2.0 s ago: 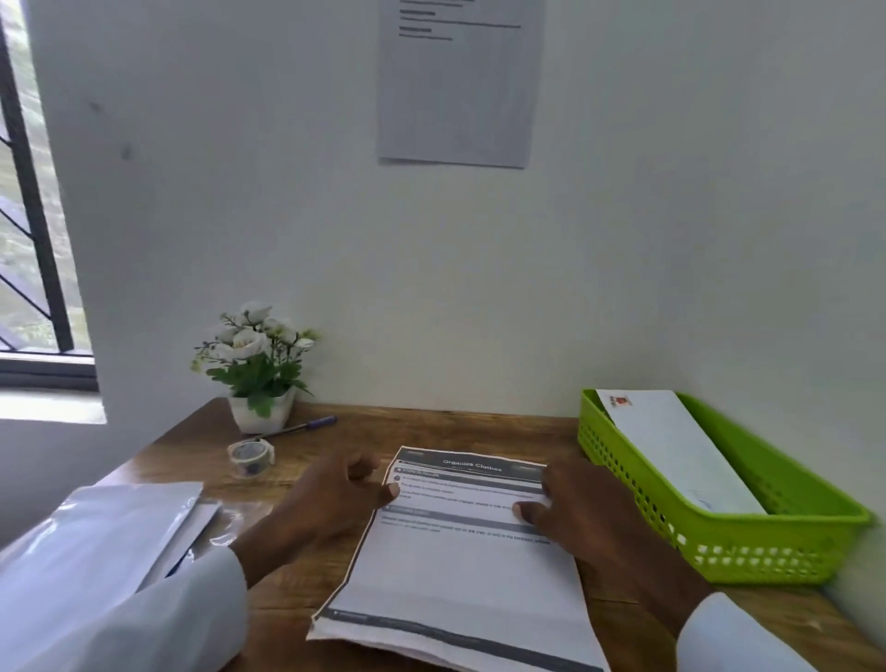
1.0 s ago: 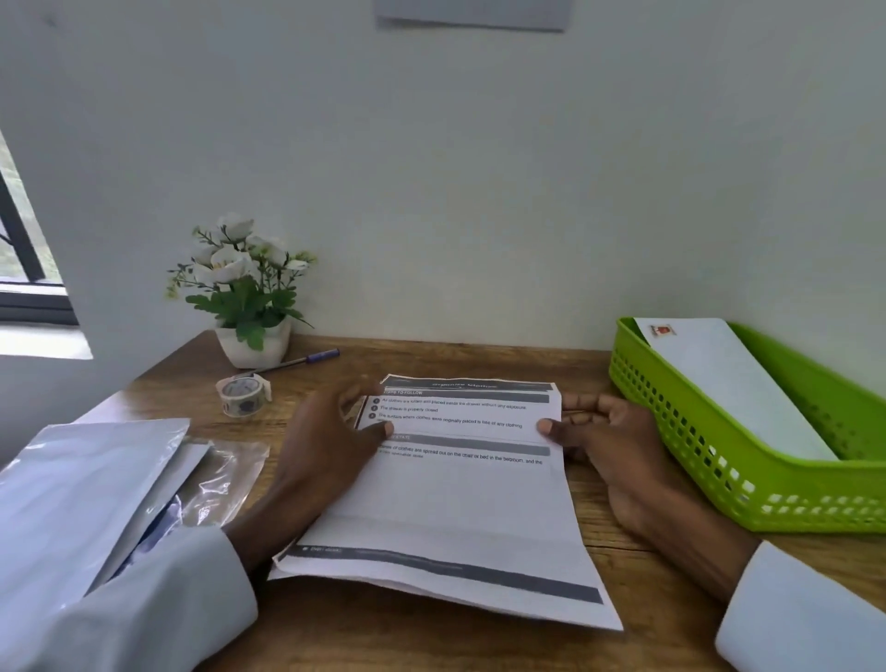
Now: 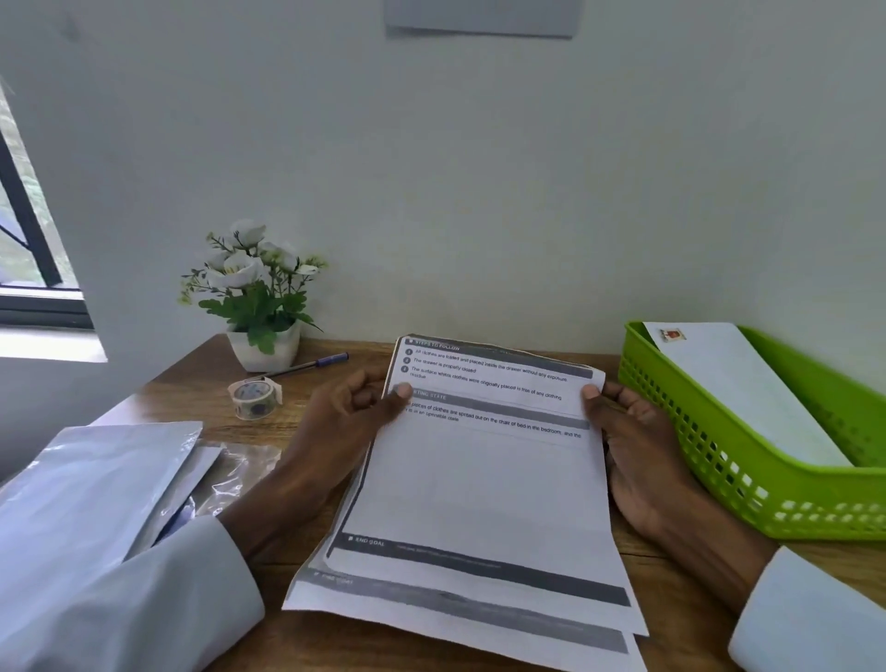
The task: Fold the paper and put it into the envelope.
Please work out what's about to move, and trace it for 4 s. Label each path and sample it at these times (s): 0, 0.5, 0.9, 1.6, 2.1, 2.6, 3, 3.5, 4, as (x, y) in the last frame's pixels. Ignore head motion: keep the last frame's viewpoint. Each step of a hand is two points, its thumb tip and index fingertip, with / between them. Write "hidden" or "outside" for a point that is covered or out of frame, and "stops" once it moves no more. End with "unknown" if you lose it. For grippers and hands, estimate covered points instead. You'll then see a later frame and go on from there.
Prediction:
printed paper sheet titled Organize Clothes: (487, 474) (479, 437) (480, 421) (472, 491) (491, 511) (467, 472) (470, 449) (488, 408) (487, 426)
left hand: (407, 394)/(413, 379) (393, 400)/(399, 375) (381, 393)/(408, 382) (421, 425)/(412, 384) (442, 422)/(441, 417) (404, 386)/(410, 388) (378, 369)/(398, 378) (396, 397)/(409, 374) (367, 394)/(400, 397)
right hand: (581, 389)/(571, 381) (538, 415)/(523, 395) (579, 414)/(544, 382) (530, 439)/(529, 397) (445, 420)/(443, 418) (559, 400)/(555, 403) (534, 428)/(523, 415) (566, 399)/(554, 378) (586, 385)/(555, 400)

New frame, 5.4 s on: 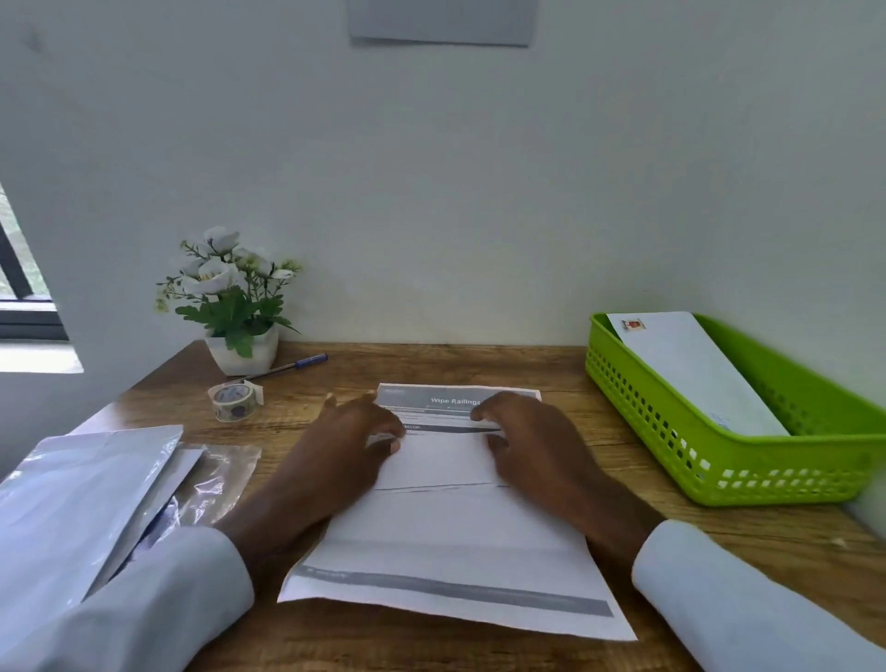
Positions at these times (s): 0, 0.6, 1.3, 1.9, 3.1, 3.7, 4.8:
white envelope: (76, 513) (76, 513) outside (5, 634) (321, 385) (311, 408) (360, 367)
left hand: (397, 432)/(410, 422) (411, 480)/(389, 419) (230, 420)/(234, 413) (51, 481)/(31, 489) (343, 316)/(392, 294) (372, 352)/(403, 316) (403, 425)/(406, 308)
right hand: (486, 432)/(470, 413) (469, 470)/(498, 423) (191, 416)/(200, 440) (124, 485)/(144, 482) (434, 363)/(439, 349) (438, 387)/(440, 376) (457, 371)/(428, 336)

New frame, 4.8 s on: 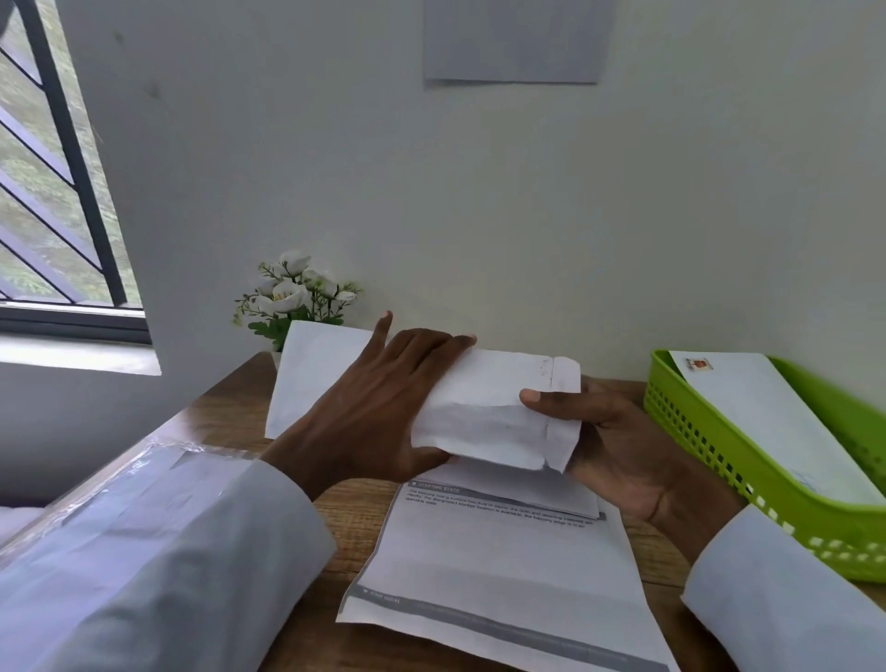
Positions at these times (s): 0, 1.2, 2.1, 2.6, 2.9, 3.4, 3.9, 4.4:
printed paper sheet titled Organize Clothes: (509, 488) (525, 464) (561, 492) (543, 454) (543, 408) (495, 382) (440, 352) hidden
white envelope: (422, 395) (346, 396) (407, 395) (394, 391) (412, 390) (459, 406) (434, 360) (512, 365)
left hand: (458, 455)/(467, 338) (367, 442)/(385, 350) (401, 444)/(447, 363) (398, 439)/(434, 353) (421, 440)/(447, 348) (463, 456)/(487, 357) (477, 398)/(413, 346) (471, 369)/(456, 358)
right hand: (519, 407)/(490, 368) (520, 444)/(521, 430) (525, 434)/(514, 420) (536, 441)/(546, 442) (540, 431)/(528, 407) (552, 428)/(544, 439) (463, 442)/(478, 335) (542, 378)/(537, 351)

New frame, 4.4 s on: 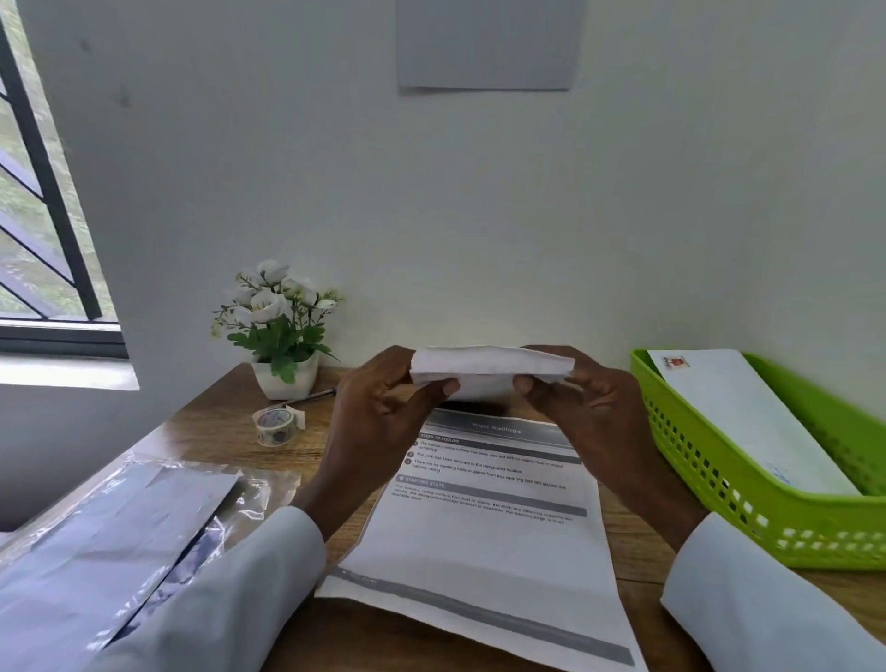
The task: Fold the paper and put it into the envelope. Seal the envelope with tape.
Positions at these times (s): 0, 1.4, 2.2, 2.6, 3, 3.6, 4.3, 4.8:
white envelope: (490, 369) (479, 403) (478, 360) (486, 374) (446, 414) (440, 491) (459, 494) (455, 510)
left hand: (450, 374)/(436, 364) (463, 393)/(465, 382) (453, 340)/(450, 332) (394, 283)/(396, 274) (316, 365)/(318, 368) (352, 494)/(367, 441) (435, 522)/(406, 457) (294, 419)/(283, 406)
right hand: (520, 381)/(515, 354) (502, 398)/(491, 382) (501, 321)/(505, 316) (485, 327)/(487, 328) (562, 398)/(557, 386) (515, 462)/(514, 445) (476, 505)/(510, 466) (357, 408)/(369, 406)

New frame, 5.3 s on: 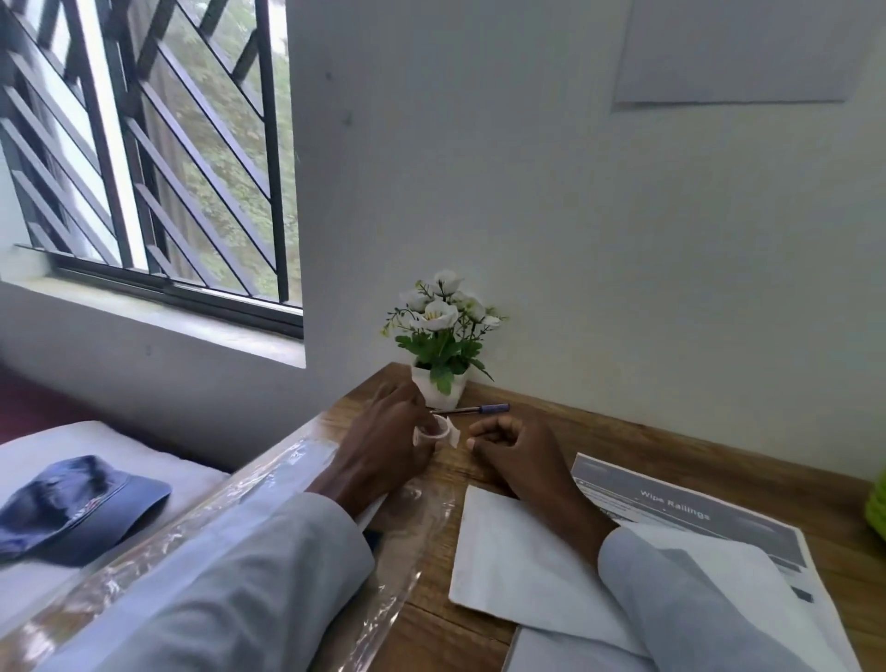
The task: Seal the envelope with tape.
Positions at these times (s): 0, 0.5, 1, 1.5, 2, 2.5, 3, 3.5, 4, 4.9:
stamp-like piece of tape: hidden hidden hidden (473, 427) (569, 437) (739, 449) (765, 463) (760, 494) (792, 536) (760, 572)
left hand: (438, 438)/(440, 417) (438, 444)/(451, 425) (444, 444)/(452, 428) (469, 443)/(471, 417) (556, 420)/(565, 434) (714, 466)/(718, 453) (724, 498)/(738, 496) (750, 491)/(743, 500) (789, 583)/(757, 527) (796, 634)/(745, 545)
right hand: (468, 441)/(468, 435) (470, 446)/(467, 423) (463, 444)/(463, 439) (493, 432)/(482, 429) (617, 467)/(598, 466) (763, 492)/(733, 468) (784, 480)/(773, 475) (775, 496)/(775, 496) (804, 539)/(805, 531) (776, 575)/(774, 568)

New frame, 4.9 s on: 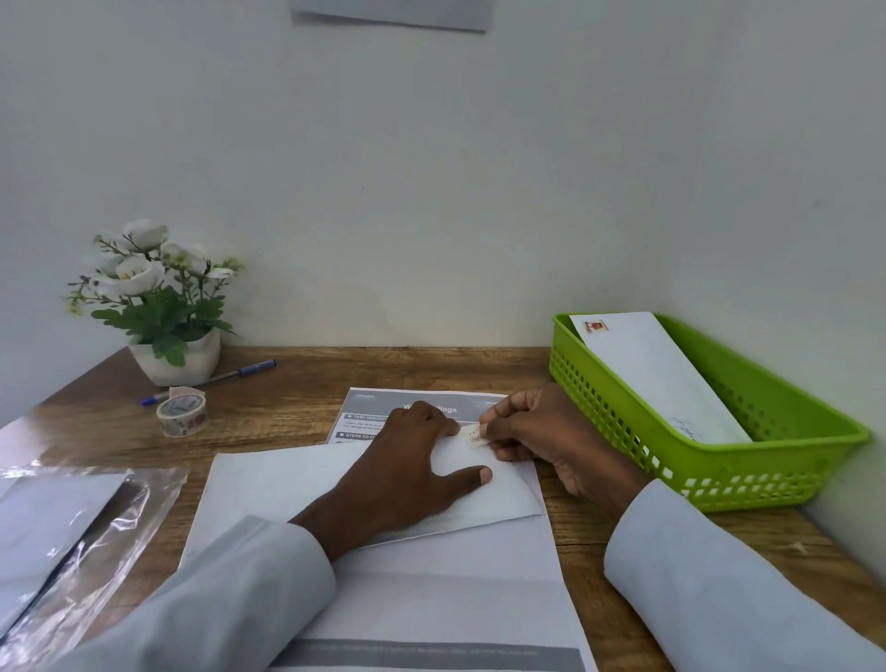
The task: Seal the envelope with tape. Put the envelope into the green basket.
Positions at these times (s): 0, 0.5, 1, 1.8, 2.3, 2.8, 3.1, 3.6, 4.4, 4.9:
white envelope: (367, 496) (366, 494) (364, 494) (363, 495) (364, 497) (374, 500) (370, 489) (407, 341) (687, 352) (661, 379)
stamp-like piece of tape: (475, 435) (475, 434) (482, 436) (477, 438) (477, 437) (473, 439) (460, 386) (452, 129) (607, 260) (595, 318)
left hand: (490, 470)/(464, 418) (488, 470)/(466, 420) (487, 467)/(473, 417) (487, 467)/(461, 414) (490, 470)/(457, 416) (441, 440)/(431, 441) (415, 385)/(393, 408) (403, 185)/(418, 209) (614, 298)/(593, 309) (597, 349)/(569, 322)
right hand: (483, 433)/(484, 428) (474, 442)/(480, 428) (485, 447)/(478, 425) (528, 443)/(477, 443) (509, 431)/(466, 419) (499, 456)/(474, 440) (468, 429)/(465, 383) (495, 313)/(477, 306) (717, 309)/(716, 303) (712, 336)/(703, 330)

